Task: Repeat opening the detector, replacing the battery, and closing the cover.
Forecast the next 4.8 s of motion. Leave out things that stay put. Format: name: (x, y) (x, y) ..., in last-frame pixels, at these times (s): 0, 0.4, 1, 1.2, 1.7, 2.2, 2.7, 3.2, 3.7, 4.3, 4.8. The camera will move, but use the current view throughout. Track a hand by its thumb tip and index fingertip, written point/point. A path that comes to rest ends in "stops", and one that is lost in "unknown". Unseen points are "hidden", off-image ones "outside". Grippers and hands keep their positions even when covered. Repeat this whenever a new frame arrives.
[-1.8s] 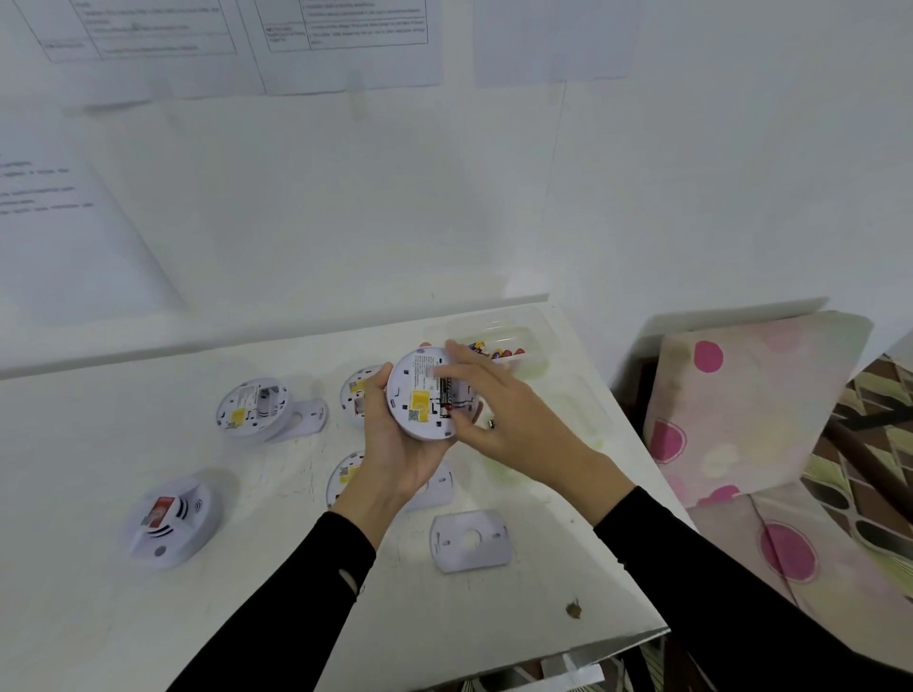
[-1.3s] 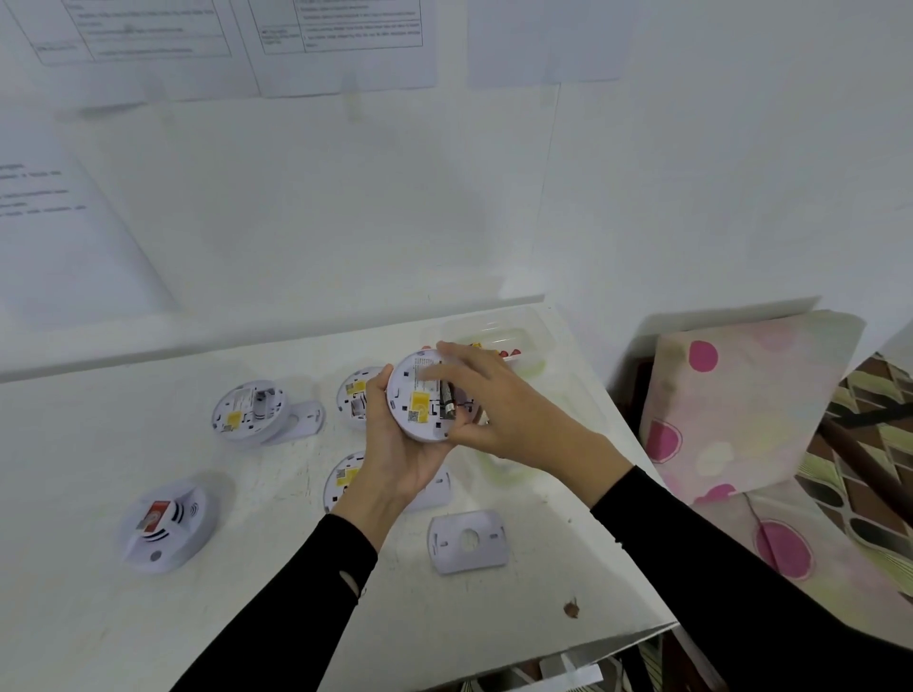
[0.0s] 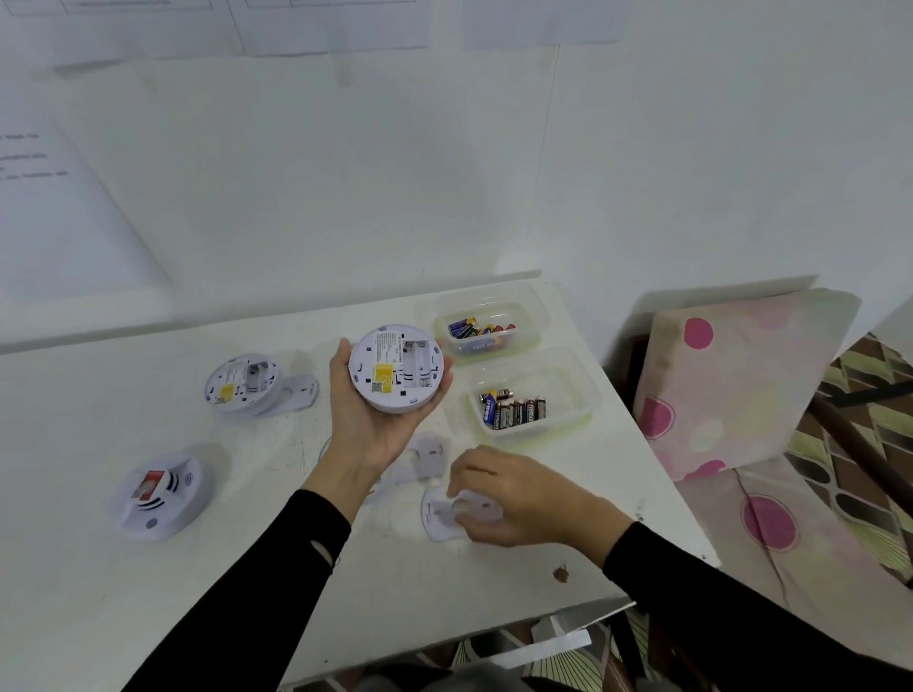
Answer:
white round smoke detector: (397, 368) (350, 375) (97, 380) (80, 393) (97, 412) (86, 406) (108, 423) (103, 411) stops
white round smoke detector: (161, 495) (161, 495) (161, 495) (161, 495) (161, 495) (161, 495) (161, 494) (157, 494) (131, 455) (306, 383) (394, 390)
white mounting cover plate: (459, 512) (435, 499) (162, 391) (125, 400) (155, 406) (170, 398) stops
white mounting cover plate: hidden hidden hidden hidden hidden hidden hidden hidden (96, 461) (269, 378) (392, 385)
left hand: (361, 338)/(418, 338) (311, 345)/(374, 349) (43, 359)/(92, 358) (31, 375)/(49, 382) (64, 382)/(85, 386) (77, 409)/(91, 404) (100, 454)/(105, 438) (53, 453)/(104, 398) (86, 432)/(150, 413) (255, 343)/(298, 332) (354, 352)/(403, 343)
right hand: (459, 508)/(455, 488) (433, 519)/(421, 481) (160, 414)/(159, 382) (118, 419)/(119, 389) (141, 421)/(139, 394) (150, 467)/(160, 445) (127, 531)/(181, 458) (119, 531)/(185, 453) (74, 498)/(117, 414) (292, 421)/(284, 337) (415, 425)/(386, 345)

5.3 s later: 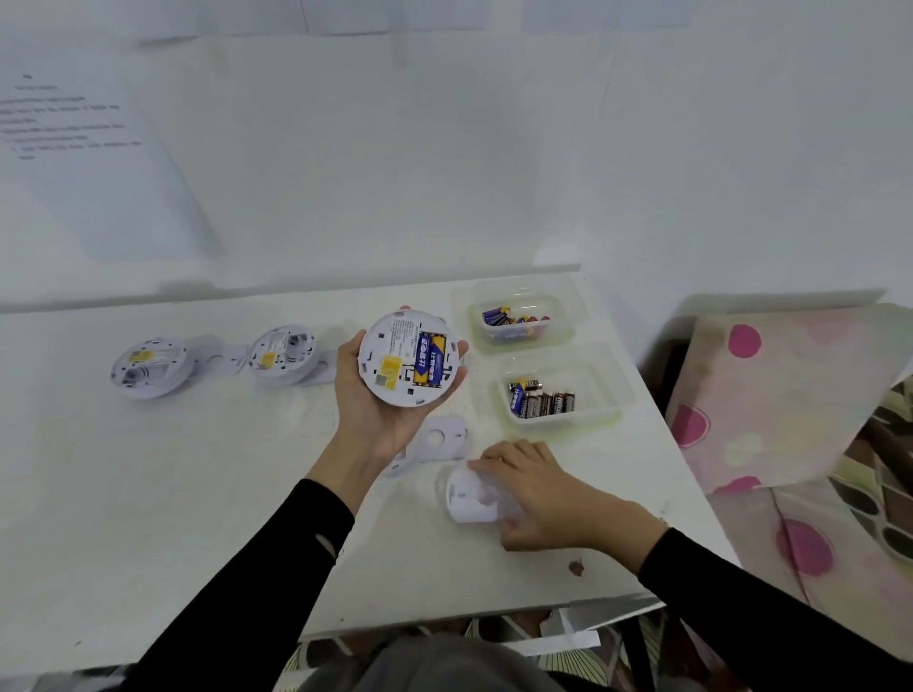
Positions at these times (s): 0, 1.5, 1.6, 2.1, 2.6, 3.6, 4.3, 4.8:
white round smoke detector: (408, 358) (440, 328) (439, 328) (447, 329) (456, 333) (453, 332) (454, 331) (445, 319)
blue and yellow AA battery: (437, 361) (526, 330) (526, 386) hidden hidden hidden hidden hidden
blue and yellow AA battery: (422, 358) (453, 328) (452, 326) (462, 328) (477, 330) (537, 392) hidden hidden
left hand: (378, 332)/(419, 316) (409, 305)/(448, 289) (409, 304)/(447, 290) (416, 301)/(460, 291) (430, 301)/(477, 298) (430, 305)/(472, 302) (417, 304)/(479, 318) (415, 286)/(478, 300)
right hand: (502, 525)/(471, 460) (534, 309)/(536, 310) (523, 365)/(525, 362) (488, 336)/(479, 293) (485, 358)/(473, 308) (540, 371)/(550, 378) (547, 381)/(540, 378) (534, 395)/(540, 406)

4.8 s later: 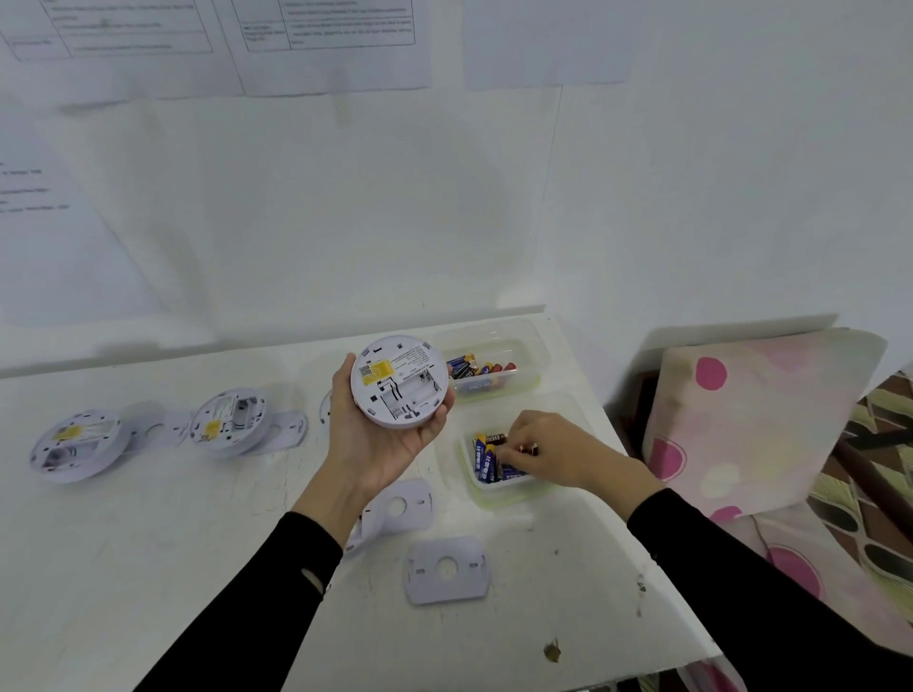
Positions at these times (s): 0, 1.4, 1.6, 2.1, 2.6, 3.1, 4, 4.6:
white round smoke detector: (399, 381) (409, 330) (411, 327) (410, 323) (412, 327) (412, 333) (403, 331) (412, 333)
red AA battery: hidden (496, 342) (468, 308) (435, 321) (422, 344) (418, 353) (416, 352) hidden
red AA battery: hidden hidden hidden hidden hidden hidden (488, 347) (416, 338)
left hand: (363, 350)/(433, 358) (381, 304)/(434, 311) (382, 301)/(434, 308) (376, 299)/(429, 302) (376, 303)/(427, 306) (379, 303)/(429, 310) (376, 304)/(429, 314) (376, 307)/(434, 318)
right hand: (500, 454)/(506, 464) (506, 337)/(510, 330) (482, 308)/(488, 298) (449, 317)/(449, 310) (438, 326)/(442, 332) (432, 338)/(439, 344) (487, 327)/(497, 337) (408, 350)/(413, 345)

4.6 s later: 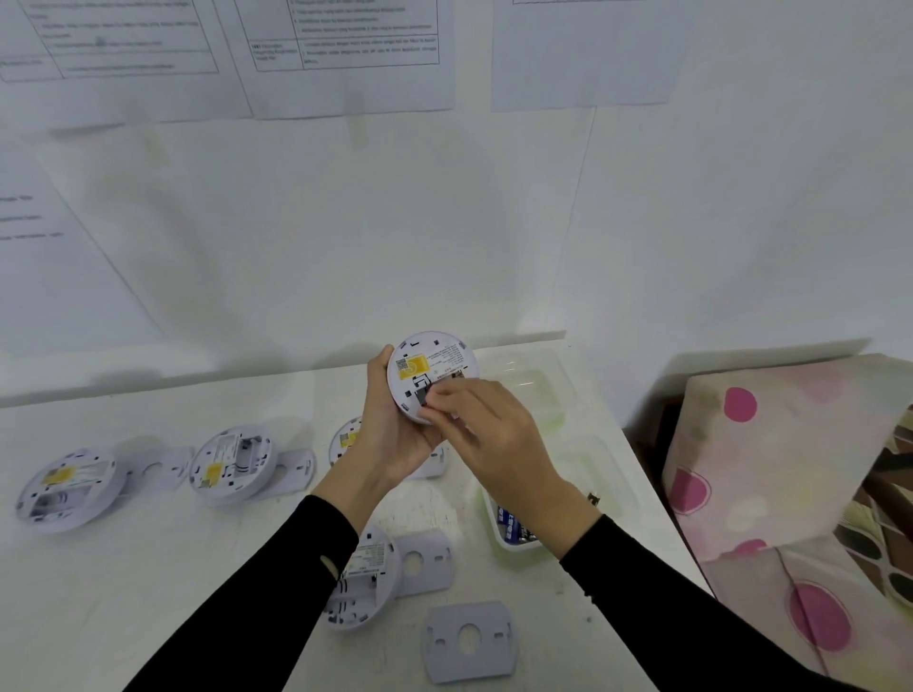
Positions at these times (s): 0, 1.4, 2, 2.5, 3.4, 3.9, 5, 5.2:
white round smoke detector: (432, 377) (434, 388) (401, 447) (385, 463) (414, 439) (426, 430) (415, 401) (413, 401)
white mounting cover plate: (468, 641) (468, 641) (463, 653) (459, 535) (417, 441) (427, 430) (418, 404) (416, 401)
red AA battery: hidden (446, 415) (417, 469) (405, 485) hidden hidden hidden hidden
red AA battery: (439, 390) (440, 401) (411, 454) (398, 472) hidden hidden hidden hidden
left hand: (393, 349)/(456, 360) (396, 357)/(450, 362) (366, 412)/(435, 419) (349, 434)/(416, 429) (373, 421)/(404, 376) (383, 410)/(430, 369) (363, 369)/(410, 335) (360, 368)/(411, 337)
right hand: (431, 404)/(436, 397) (433, 392)/(466, 354) (463, 684)/(456, 624) (449, 571)/(471, 503) (408, 470)/(418, 406) (425, 457)/(426, 392) (401, 451)/(427, 357) (403, 443)/(446, 359)

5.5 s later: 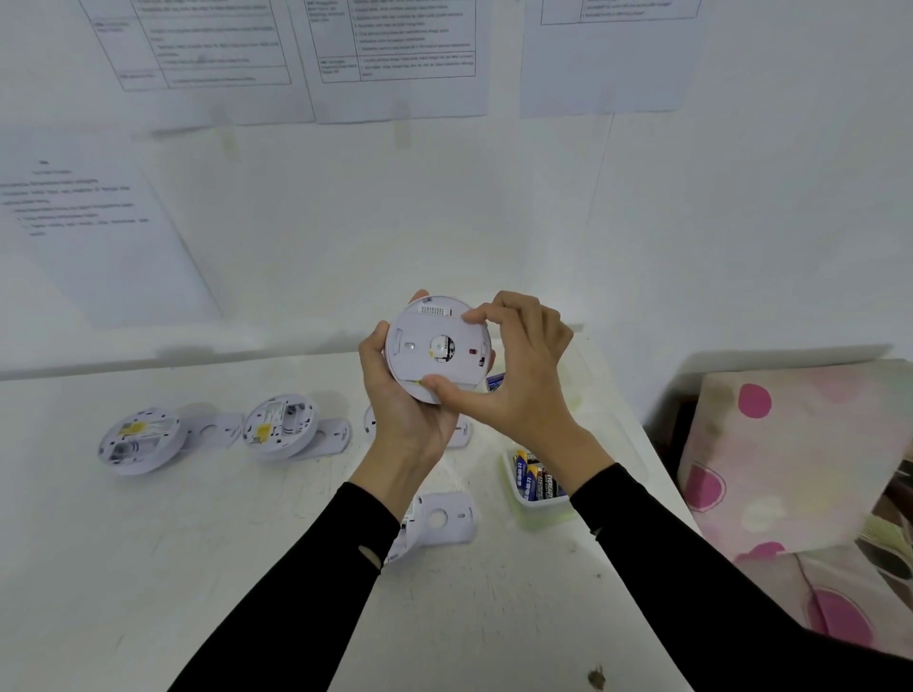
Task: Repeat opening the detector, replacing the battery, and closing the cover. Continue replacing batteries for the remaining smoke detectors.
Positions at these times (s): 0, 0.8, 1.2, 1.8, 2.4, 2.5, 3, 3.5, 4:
white round smoke detector: (143, 441) (143, 441) (143, 441) (143, 441) (143, 439) (145, 439) (143, 435) (254, 446) (388, 495)
white round smoke detector: (438, 350) (190, 467) (164, 558) stops
white mounting cover plate: (211, 431) (211, 431) (211, 431) (211, 431) (204, 433) (203, 439) (197, 431) (350, 458) (493, 587)
left hand: (394, 324)/(434, 298) (193, 510)/(168, 403) (164, 610)/(141, 510) (181, 579)/(161, 522) (140, 465)/(97, 425) (147, 464)/(112, 430) (141, 472)/(100, 412) (266, 502)/(209, 410) (431, 550)/(348, 465)
right hand: (424, 377)/(467, 317) (273, 398)/(236, 405) (223, 507)/(182, 529) (209, 505)/(197, 544) (189, 440)/(194, 428) (184, 451)/(195, 435) (182, 454)/(186, 411) (343, 504)/(343, 455) (510, 634)/(495, 586)

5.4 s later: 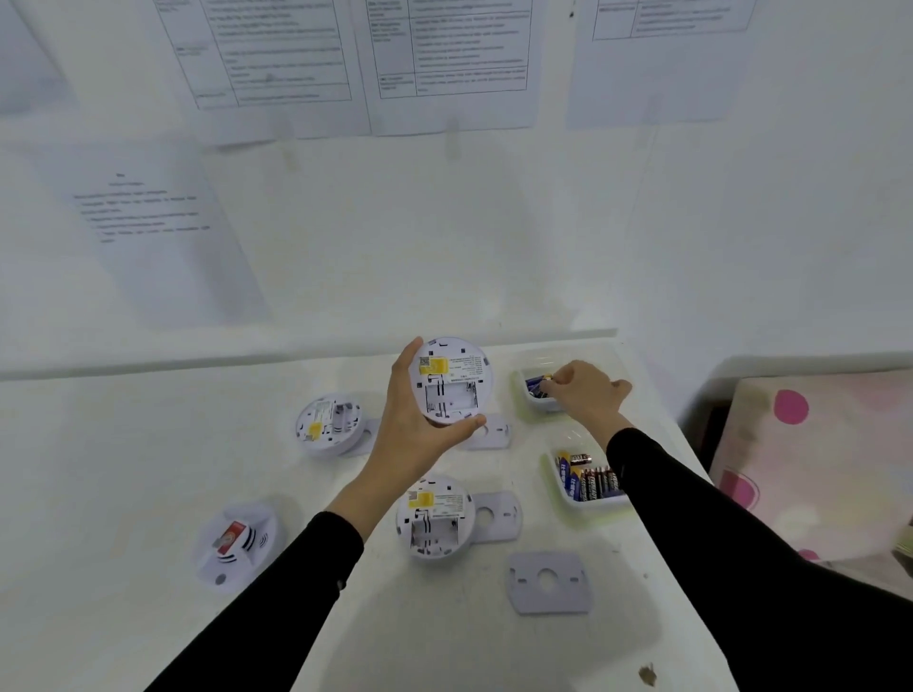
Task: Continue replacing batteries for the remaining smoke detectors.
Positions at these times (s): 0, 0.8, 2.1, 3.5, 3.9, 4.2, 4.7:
white round smoke detector: (451, 380) (471, 370) (472, 361) (486, 377) (482, 381) (473, 381) (472, 405)
black AA battery: (545, 385) (476, 393) (477, 384) (487, 395) (485, 404) (476, 403) (474, 425)
black AA battery: hidden hidden (545, 383) (486, 383) (486, 392) (476, 390) (475, 413)
left hand: (484, 423)/(426, 340) (500, 414)/(448, 338) (502, 402)/(451, 330) (462, 368)/(460, 347) (465, 378)/(461, 346) (453, 376)/(454, 346) (454, 402)/(453, 372)
right hand: (549, 383)/(561, 392) (491, 383)/(495, 378) (540, 374)/(544, 382) (517, 364)/(502, 353) (515, 372)/(503, 356) (525, 385)/(523, 362) (539, 610)/(526, 559)

